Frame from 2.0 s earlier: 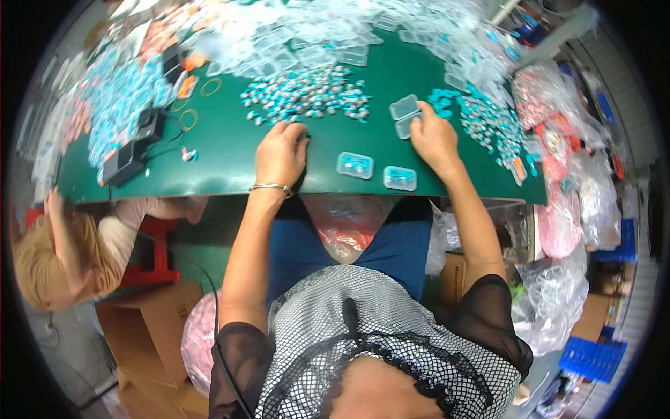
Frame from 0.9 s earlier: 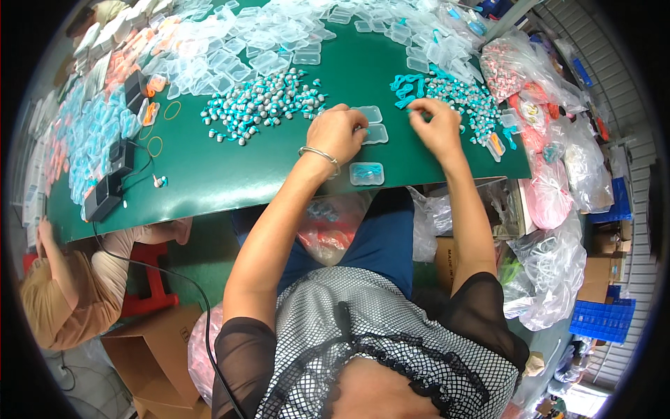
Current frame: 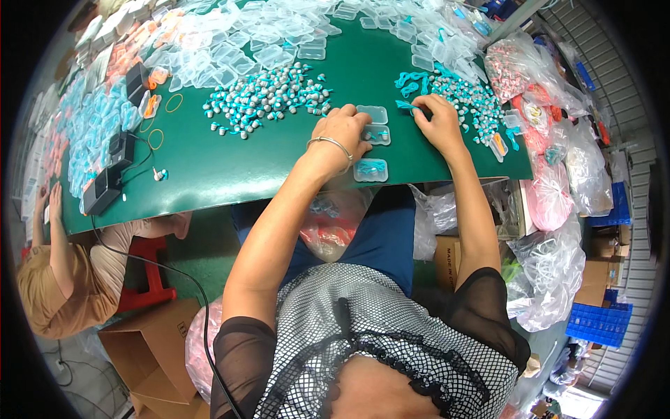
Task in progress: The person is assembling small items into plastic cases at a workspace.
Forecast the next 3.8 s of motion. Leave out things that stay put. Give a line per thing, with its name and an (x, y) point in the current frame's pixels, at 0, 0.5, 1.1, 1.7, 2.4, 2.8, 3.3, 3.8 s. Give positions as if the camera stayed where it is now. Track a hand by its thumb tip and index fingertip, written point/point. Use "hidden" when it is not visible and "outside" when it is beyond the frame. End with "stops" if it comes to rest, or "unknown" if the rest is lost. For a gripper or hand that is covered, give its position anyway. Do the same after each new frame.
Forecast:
clear plastic case: (374, 125) (371, 125) (374, 126) (375, 132) (379, 129) (363, 135) (355, 142) (356, 140)
clear plastic case: hidden hidden hidden hidden hidden (422, 58) (389, 69) (384, 63)
coiled teal cord: (406, 106) (370, 132) (375, 135) (375, 138) hidden hidden hidden hidden
left hand: (364, 145)/(366, 121) (364, 148)/(363, 123) (364, 146)/(364, 121) (363, 147)/(357, 116) (369, 133)/(364, 123) (362, 151)/(356, 121) (365, 176)/(362, 140) (365, 178)/(370, 137)
right hand: (414, 112)/(414, 106) (384, 132)/(381, 127) (386, 113)/(386, 103) (391, 130)/(391, 121) (382, 136)/(384, 124) (411, 68)/(415, 66) (388, 75)/(393, 65) (383, 69)/(380, 52)

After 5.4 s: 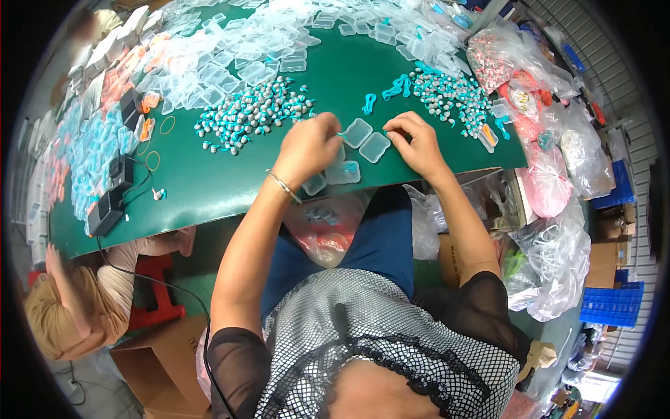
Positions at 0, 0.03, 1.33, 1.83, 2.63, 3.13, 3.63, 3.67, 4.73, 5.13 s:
clear plastic case: (366, 139) (366, 139) (356, 118) (358, 120) (353, 121) (357, 122) (363, 127) (363, 128) (318, 163) (320, 149)
coiled teal cord: (368, 104) (368, 104) (368, 104) (368, 103) (347, 130) (352, 132) (352, 136) (351, 136) hidden hidden
left hand: (334, 137)/(331, 131) (341, 141)/(338, 134) (355, 129)/(346, 125) (352, 142)/(348, 117) (352, 146)/(348, 120) (351, 147)/(348, 120) (350, 143)/(350, 107) (350, 143)/(351, 110) (293, 140)/(303, 128) (327, 187)/(300, 155)
right hand: (393, 131)/(392, 125) (388, 135)/(387, 130) (371, 133)/(368, 128) (378, 100)/(369, 93) (364, 127)/(362, 120) (366, 112)/(366, 104) (372, 125)/(372, 110) (371, 129)/(370, 113) (317, 176)/(310, 144) (351, 179)/(349, 157)

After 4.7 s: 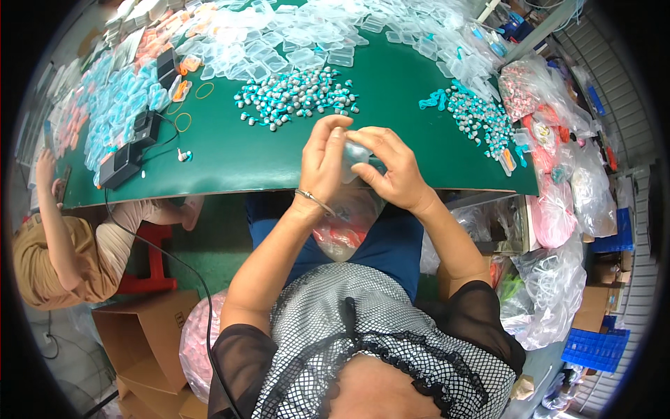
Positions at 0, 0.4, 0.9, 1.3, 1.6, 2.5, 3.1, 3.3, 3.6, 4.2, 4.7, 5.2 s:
clear plastic case: (356, 153) (357, 142) (363, 170) hidden hidden hidden hidden hidden hidden hidden hidden hidden
filled clear earplug case: (345, 168) (344, 165) (334, 198) hidden hidden hidden hidden hidden hidden hidden hidden hidden
clear plastic case: hidden hidden hidden hidden hidden hidden hidden hidden hidden hidden (406, 56) (377, 151)
bunch of clear plastic cases: hidden hidden hidden hidden hidden (466, 66) (417, 89) (406, 114) stops
bunch of clear plastic cases: hidden hidden hidden hidden hidden (419, 31) (419, 31) (419, 31) (401, 41) (371, 67) (364, 78) (364, 78)
coiled teal cord: hidden hidden hidden hidden hidden hidden (416, 54) (367, 100) stops
left hand: (338, 126)/(348, 118) (358, 179)/(335, 144) (345, 216)/(337, 174) (369, 203)/(369, 211) (338, 214)/(335, 211) (425, 191)/(430, 189) (418, 142)/(424, 136) (416, 138)/(422, 130) (417, 145)/(424, 140) (412, 158)/(416, 154) (349, 116)/(346, 107) (342, 122)/(341, 117)
right hand: (355, 165)/(355, 133) (380, 176)/(383, 154) (368, 181)/(370, 153) (376, 204)/(371, 204) (354, 188)/(347, 188) (457, 143)/(449, 138) (409, 76)/(410, 62) (401, 52)/(403, 40) (405, 46)/(412, 35) (381, 75)/(376, 61) (414, 52)/(414, 44) (381, 132)/(380, 123)

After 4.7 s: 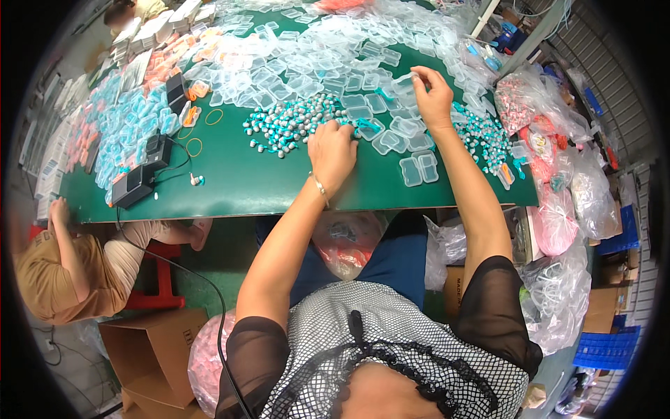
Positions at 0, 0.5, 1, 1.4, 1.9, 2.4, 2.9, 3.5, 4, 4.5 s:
clear plastic case: (404, 83) (380, 175) (373, 182) stops
coiled teal cord: (367, 125) (367, 125) (367, 125) (367, 125) (367, 125) (367, 125) (367, 125) (374, 122) (366, 189) (372, 191)
left hand: (353, 141)/(350, 133) (347, 148)/(346, 143) (343, 168)/(338, 164) (344, 166)/(340, 163) (345, 168)/(343, 163) (366, 184)/(364, 179) (375, 197)/(371, 187) (370, 207)/(364, 181) (370, 207)/(363, 181) (371, 206)/(361, 169)
right hand: (412, 76)/(412, 69) (384, 156)/(383, 147) (430, 140)/(428, 136) (451, 134)/(451, 130) (447, 132)/(449, 131) (438, 155)/(438, 150) (390, 194)/(384, 191) (383, 132)/(380, 123) (382, 189)/(377, 185) (385, 171)/(381, 161)

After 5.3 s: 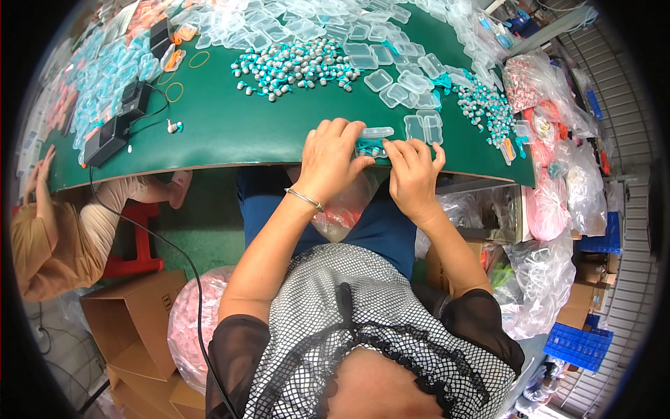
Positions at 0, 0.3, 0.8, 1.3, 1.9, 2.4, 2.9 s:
clear plastic case: (374, 142) (373, 142) (359, 137) (348, 143) (348, 143) (348, 143) hidden
clear plastic case: (384, 87) (384, 87) (384, 87) (375, 101) (372, 114) (372, 114) (377, 111)
left hand: (367, 160)/(362, 126) (368, 156)/(364, 132) (351, 151)/(348, 138) (347, 96)/(343, 87) (338, 104)/(335, 99) (338, 105)/(335, 100) (373, 124)/(370, 119)
right hand: (396, 162)/(388, 145) (382, 155)/(381, 131) (372, 137)/(371, 121) (379, 103)/(378, 95) (461, 99)/(461, 95) (457, 98)/(459, 99) (392, 129)/(392, 124)

